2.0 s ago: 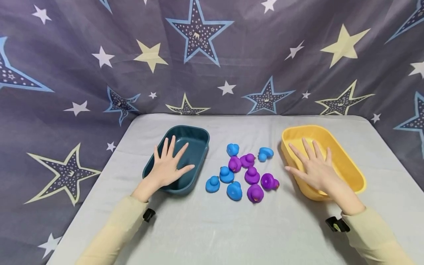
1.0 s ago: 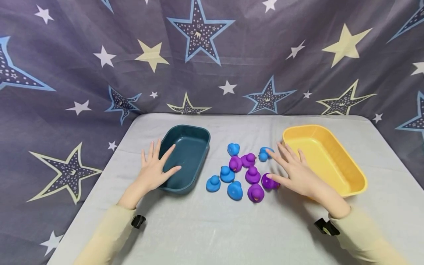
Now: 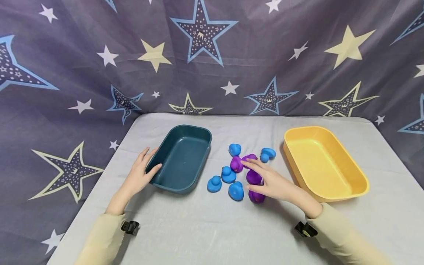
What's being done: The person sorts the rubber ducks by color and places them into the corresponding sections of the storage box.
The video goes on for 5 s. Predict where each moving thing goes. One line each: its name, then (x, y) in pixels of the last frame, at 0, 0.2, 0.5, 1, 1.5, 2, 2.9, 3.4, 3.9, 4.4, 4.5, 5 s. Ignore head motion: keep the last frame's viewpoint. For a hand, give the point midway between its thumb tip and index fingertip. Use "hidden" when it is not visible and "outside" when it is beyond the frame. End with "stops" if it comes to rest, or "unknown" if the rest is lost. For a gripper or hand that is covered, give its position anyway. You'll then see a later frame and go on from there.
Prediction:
blue rubber duck: (236, 191) (236, 191) (236, 191) (236, 191) (236, 191) (235, 192) (234, 190) (228, 181) (221, 172) (214, 163) (213, 161) (206, 151)
left hand: (156, 157) (153, 156) (150, 157) (149, 160) stops
right hand: (239, 174) (236, 177) (233, 181) (229, 188) (229, 192) (229, 192) (227, 189) (222, 180) (215, 171) (209, 162) (207, 160) (200, 151)

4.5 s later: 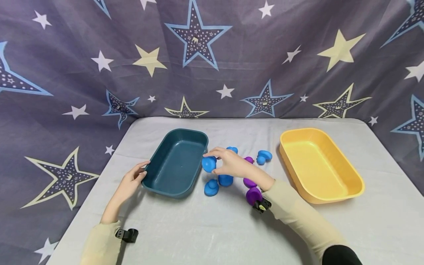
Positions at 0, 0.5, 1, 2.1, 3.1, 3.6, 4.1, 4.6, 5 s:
blue rubber duck: (209, 164) (202, 155) (199, 151) (197, 148) (187, 165) stops
right hand: (204, 163) (197, 154) (193, 150) (191, 147) (199, 156) (209, 160) (212, 168) (209, 176) (207, 180)

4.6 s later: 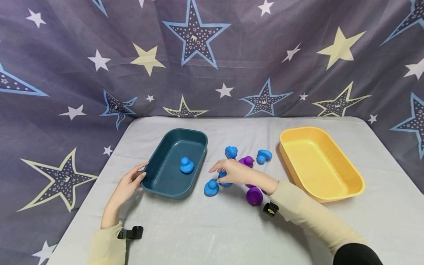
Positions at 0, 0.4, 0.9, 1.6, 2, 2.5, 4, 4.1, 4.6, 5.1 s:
blue rubber duck: (211, 188) (211, 188) (211, 188) (211, 188) (211, 188) (211, 188) (202, 170) (200, 169) (188, 172) (182, 175)
right hand: (209, 176) (207, 180) (206, 183) (205, 185) (206, 184) (207, 185) (199, 167) (197, 167) (186, 169) (180, 172)

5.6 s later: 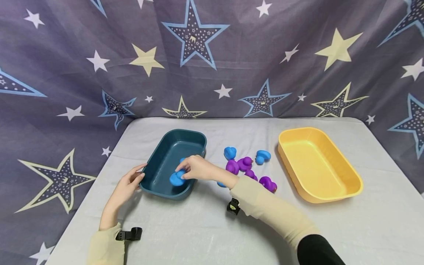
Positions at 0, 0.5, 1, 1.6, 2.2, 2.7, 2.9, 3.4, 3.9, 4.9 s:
blue rubber duck: (177, 178) (175, 180) (180, 182) (176, 188) stops
right hand: (175, 175) (173, 176) (172, 176) (177, 176) (191, 171) (200, 171) (204, 171) (209, 173) (212, 175) (215, 175)

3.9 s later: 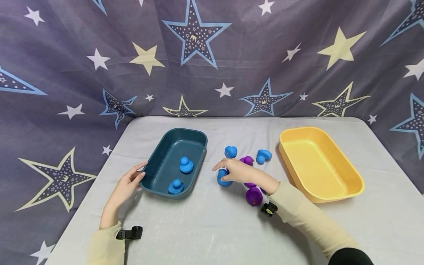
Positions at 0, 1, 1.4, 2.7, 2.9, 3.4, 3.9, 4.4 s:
blue rubber duck: (225, 177) (225, 178) (225, 178) (221, 173) (218, 170) (213, 163) (206, 156) (200, 152)
right hand: (213, 174) (216, 174) (217, 174) (213, 168) (211, 165) (207, 159) (201, 151) (196, 146)

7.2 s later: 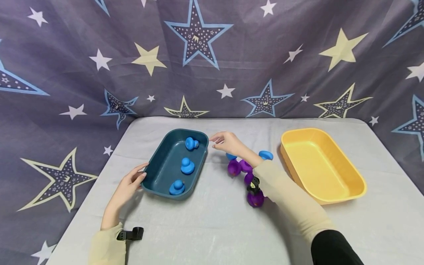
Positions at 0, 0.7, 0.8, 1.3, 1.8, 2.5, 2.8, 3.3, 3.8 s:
blue rubber duck: (231, 155) (231, 155) (231, 155) (231, 155) (232, 153) (232, 153) (232, 153) (231, 148) (226, 143)
right hand: (207, 143) (221, 144) (223, 144) (226, 146) (227, 149) (226, 152) (225, 153) (222, 148) (219, 144)

